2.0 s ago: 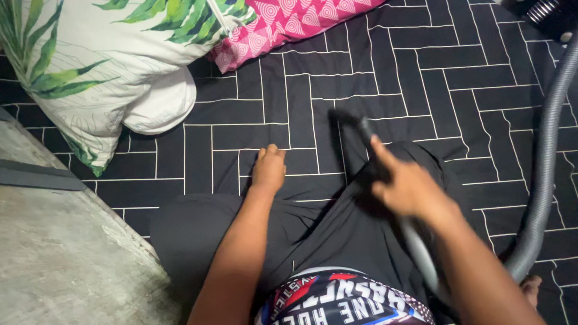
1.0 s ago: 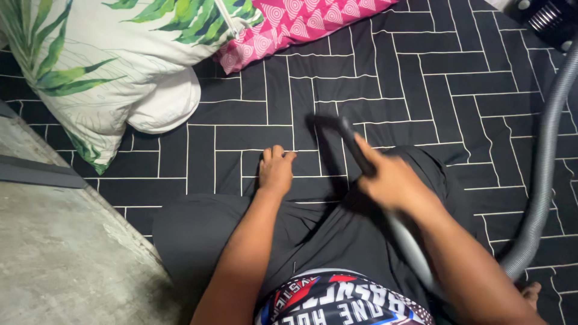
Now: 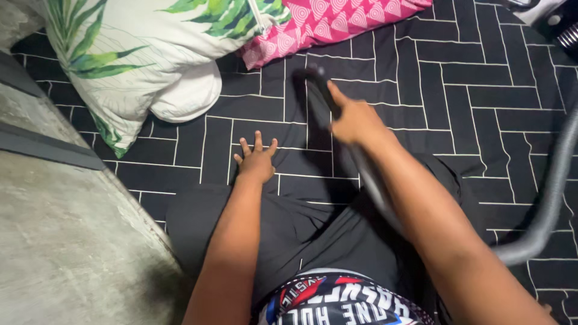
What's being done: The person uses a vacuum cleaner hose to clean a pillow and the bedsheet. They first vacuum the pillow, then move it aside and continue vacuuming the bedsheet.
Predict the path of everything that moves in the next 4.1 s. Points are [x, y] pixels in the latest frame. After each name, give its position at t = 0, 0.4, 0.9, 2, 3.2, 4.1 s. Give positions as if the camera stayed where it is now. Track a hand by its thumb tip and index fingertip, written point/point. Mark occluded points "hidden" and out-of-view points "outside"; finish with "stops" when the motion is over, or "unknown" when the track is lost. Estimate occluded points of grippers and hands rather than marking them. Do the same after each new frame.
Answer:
gray vacuum hose with black nozzle: [363, 164] [392, 235] [339, 158] [373, 234] [378, 215] [371, 201]
left hand: [269, 171]/[276, 140] [267, 172]/[275, 141] [271, 174]/[276, 142] [269, 173]/[273, 140] [292, 187]/[304, 160] [299, 169]/[306, 160]
right hand: [336, 127]/[330, 80] [357, 193]/[345, 139] [305, 124]/[296, 74] [332, 189]/[316, 140] [342, 171]/[332, 121] [336, 152]/[333, 104]

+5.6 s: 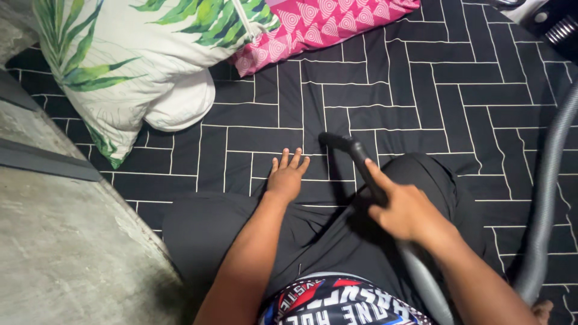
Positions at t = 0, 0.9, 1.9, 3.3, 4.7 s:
gray vacuum hose with black nozzle: [413, 260] [406, 243] [382, 188] [411, 265] [332, 171]
left hand: [294, 177]/[307, 157] [293, 174]/[302, 155] [292, 177]/[308, 157] [292, 177]/[306, 157] [326, 137]/[315, 113]
right hand: [374, 209]/[368, 156] [373, 191]/[369, 142] [355, 140]/[355, 95] [378, 216]/[375, 162] [323, 107]/[345, 78]

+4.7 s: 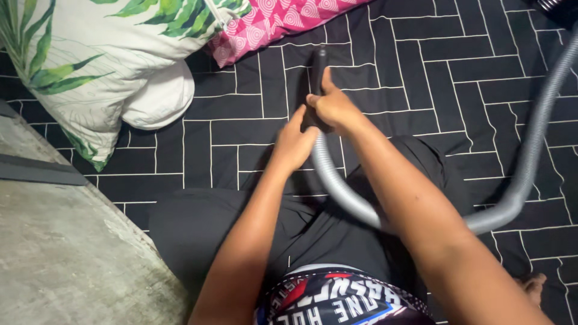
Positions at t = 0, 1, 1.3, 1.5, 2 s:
gray vacuum hose with black nozzle: [323, 164] [288, 225] [301, 194] [272, 229] [313, 202]
left hand: [314, 130]/[302, 104] [302, 174]/[297, 125] [316, 148]/[313, 101] [280, 187]/[286, 135] [327, 146]/[331, 100]
right hand: [310, 97]/[332, 65] [347, 143]/[350, 119] stops

